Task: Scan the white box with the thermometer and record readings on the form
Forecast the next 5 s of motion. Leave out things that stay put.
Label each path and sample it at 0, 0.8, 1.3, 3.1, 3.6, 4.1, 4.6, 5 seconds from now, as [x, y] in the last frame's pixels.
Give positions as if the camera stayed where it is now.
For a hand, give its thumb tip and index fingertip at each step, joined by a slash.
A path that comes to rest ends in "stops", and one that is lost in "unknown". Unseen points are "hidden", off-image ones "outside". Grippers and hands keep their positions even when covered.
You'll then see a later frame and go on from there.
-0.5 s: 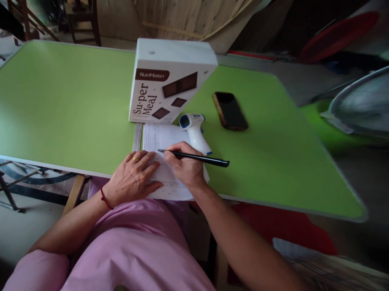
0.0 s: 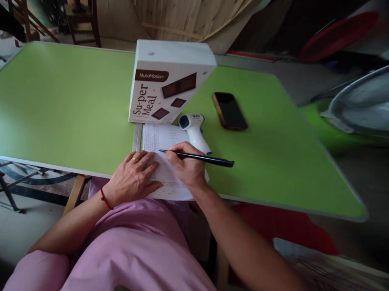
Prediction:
white Super Meal box: [167, 85] [167, 85] [167, 85] [163, 84] [180, 107] [173, 140] [173, 143] [171, 143]
white and blue infrared thermometer: [194, 132] [194, 132] [194, 132] [194, 132] [194, 132] [194, 132] [212, 140] [265, 166]
black pen: [198, 158] [198, 158] [194, 157] [176, 143] hidden hidden hidden hidden
left hand: [161, 183]/[156, 166] [161, 183]/[156, 166] [161, 183]/[156, 166] [142, 112]/[134, 92] [150, 132]/[141, 133] [140, 152]/[135, 137] [142, 159]/[142, 134] [142, 160]/[139, 135]
right hand: [168, 151]/[168, 154] [171, 151]/[170, 155] [167, 151]/[168, 154] [176, 150]/[172, 144] [178, 151]/[173, 150] [179, 153]/[176, 155] unknown

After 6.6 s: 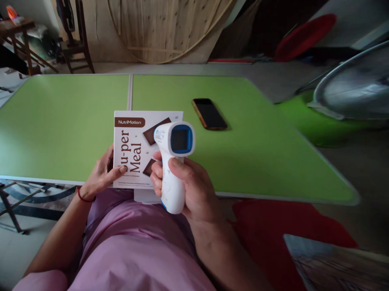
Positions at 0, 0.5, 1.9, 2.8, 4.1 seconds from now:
white Super Meal box: [146, 150] [146, 149] [144, 143] hidden [137, 101]
white and blue infrared thermometer: [173, 162] [171, 160] [183, 130] [176, 133] [172, 137]
black pen: hidden hidden hidden [165, 151] [179, 157]
right hand: [166, 156]/[154, 159] [163, 155]/[153, 158] [171, 143]/[178, 134] [171, 145]/[178, 133] [166, 152]/[167, 145]

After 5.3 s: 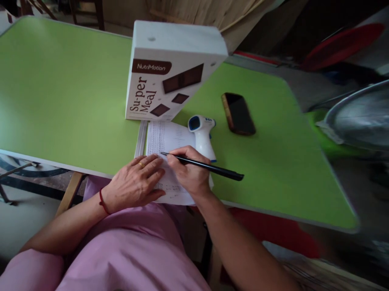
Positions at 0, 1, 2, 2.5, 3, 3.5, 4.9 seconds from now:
black pen: [203, 166] [203, 165] [204, 165] [203, 165] [207, 164] [206, 165] [169, 165]
right hand: [170, 154]/[169, 158] [171, 154]/[170, 158] [172, 154]/[172, 158] [171, 154]/[171, 159] [174, 154]/[174, 157] [174, 154]/[174, 160] [180, 153]/[170, 145]

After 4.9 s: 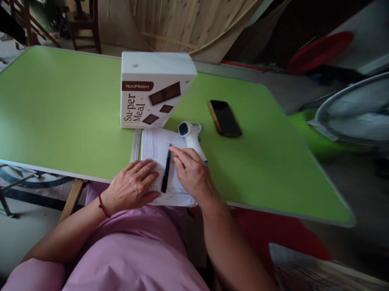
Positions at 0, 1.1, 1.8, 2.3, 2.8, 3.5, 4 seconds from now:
white Super Meal box: [154, 92] [148, 93] [154, 128] [151, 139] stops
white and blue infrared thermometer: [193, 138] [193, 138] [193, 138] [191, 134] [184, 148] [162, 196] [174, 171]
black pen: [167, 170] [169, 143] hidden hidden hidden hidden hidden
left hand: [160, 193]/[158, 174] [133, 119]/[122, 96] [133, 148]/[127, 137] [131, 156]/[125, 141] [129, 153]/[129, 140] stops
right hand: [175, 157]/[165, 151] [167, 151]/[165, 142] [167, 151]/[164, 150] [177, 140]/[188, 140] unknown

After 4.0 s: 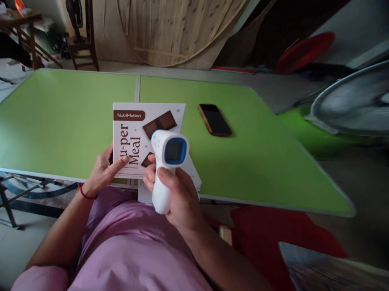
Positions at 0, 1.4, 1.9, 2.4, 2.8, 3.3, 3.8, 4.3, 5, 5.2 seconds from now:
white Super Meal box: [146, 141] [146, 141] [146, 141] [147, 140] [147, 138] [148, 98] [145, 104] [150, 104] stops
white and blue infrared thermometer: [166, 166] [160, 158] [162, 158] [211, 123] [186, 133] [184, 131] [181, 136] stops
black pen: hidden hidden hidden hidden hidden [166, 147] [166, 147] [174, 157] [192, 165] [194, 165]
left hand: [130, 156]/[130, 147] [130, 156]/[130, 153] [130, 156]/[130, 151] [130, 157]/[129, 145] [131, 156]/[125, 144] [134, 125]/[126, 107] [125, 131]/[108, 106] [151, 187]/[150, 167] [154, 189]/[154, 173] [155, 189]/[154, 172]
right hand: [154, 166]/[151, 174] [149, 154]/[147, 165] [150, 154]/[147, 165] [199, 123]/[201, 130] [178, 139]/[182, 137] [177, 140]/[182, 136] [172, 136]/[170, 130] [173, 148]/[164, 138] [164, 160]/[164, 159] [163, 160]/[166, 162]

